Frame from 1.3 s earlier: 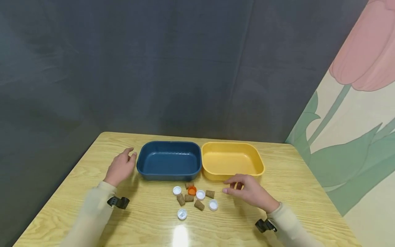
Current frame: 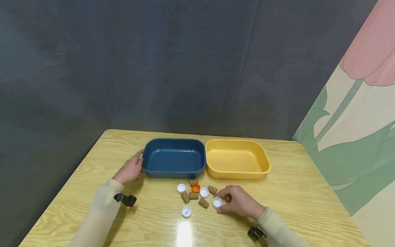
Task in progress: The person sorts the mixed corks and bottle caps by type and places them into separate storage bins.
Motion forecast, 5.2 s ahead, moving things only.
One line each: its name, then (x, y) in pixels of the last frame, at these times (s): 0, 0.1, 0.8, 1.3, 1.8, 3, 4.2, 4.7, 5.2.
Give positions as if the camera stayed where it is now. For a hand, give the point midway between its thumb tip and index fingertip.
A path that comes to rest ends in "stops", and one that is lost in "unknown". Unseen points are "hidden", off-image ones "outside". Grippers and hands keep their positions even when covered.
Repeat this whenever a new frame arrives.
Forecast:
white bottle cap: (217, 202) (218, 202) (226, 178) (238, 149) (230, 144) (230, 148) (228, 152) stops
right hand: (219, 205) (219, 205) (230, 181) (241, 153) (233, 147) (233, 150) (225, 158) (216, 185) (210, 205)

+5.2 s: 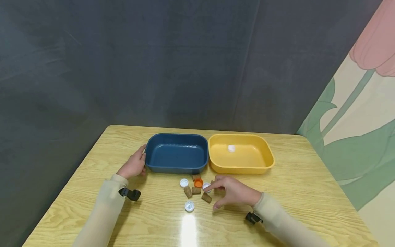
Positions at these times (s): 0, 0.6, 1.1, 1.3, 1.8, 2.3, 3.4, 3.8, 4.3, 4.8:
brown cork: (207, 198) (207, 198) (206, 198) (206, 199) (205, 200) (205, 200) (197, 175) (192, 158) (187, 146) (183, 143)
right hand: (212, 201) (210, 200) (211, 201) (211, 201) (208, 204) (208, 203) (199, 178) (194, 162) (189, 150) (184, 147)

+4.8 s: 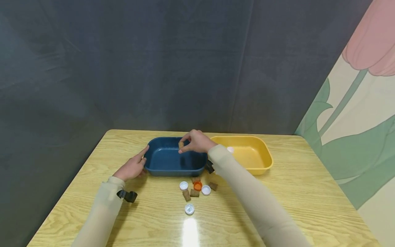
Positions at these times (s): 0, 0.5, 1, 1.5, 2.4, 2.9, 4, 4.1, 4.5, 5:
brown cork: (181, 145) (179, 146) (179, 147) (181, 153) (183, 155) stops
right hand: (183, 149) (182, 151) (181, 152) (183, 152) (186, 163) (199, 192) (197, 195) stops

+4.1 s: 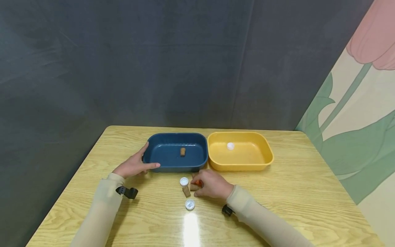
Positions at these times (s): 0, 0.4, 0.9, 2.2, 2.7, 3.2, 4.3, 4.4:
brown cork: (194, 188) (194, 188) (194, 189) (197, 165) (191, 154) (185, 141) stops
right hand: (197, 191) (197, 191) (196, 191) (199, 168) (193, 157) (187, 144) stops

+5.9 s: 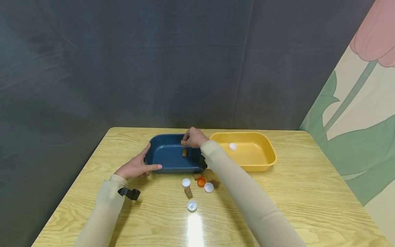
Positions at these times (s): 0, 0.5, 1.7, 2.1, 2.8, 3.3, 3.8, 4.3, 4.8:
brown cork: (183, 143) (199, 157) stops
white bottle cap: (209, 187) (209, 187) (209, 187) (209, 187) (208, 188) (207, 188) (208, 185) (214, 174) (226, 157)
right hand: (186, 145) (188, 144) (209, 187) (212, 190) (211, 192) (210, 191) (211, 188) (217, 177) (230, 160)

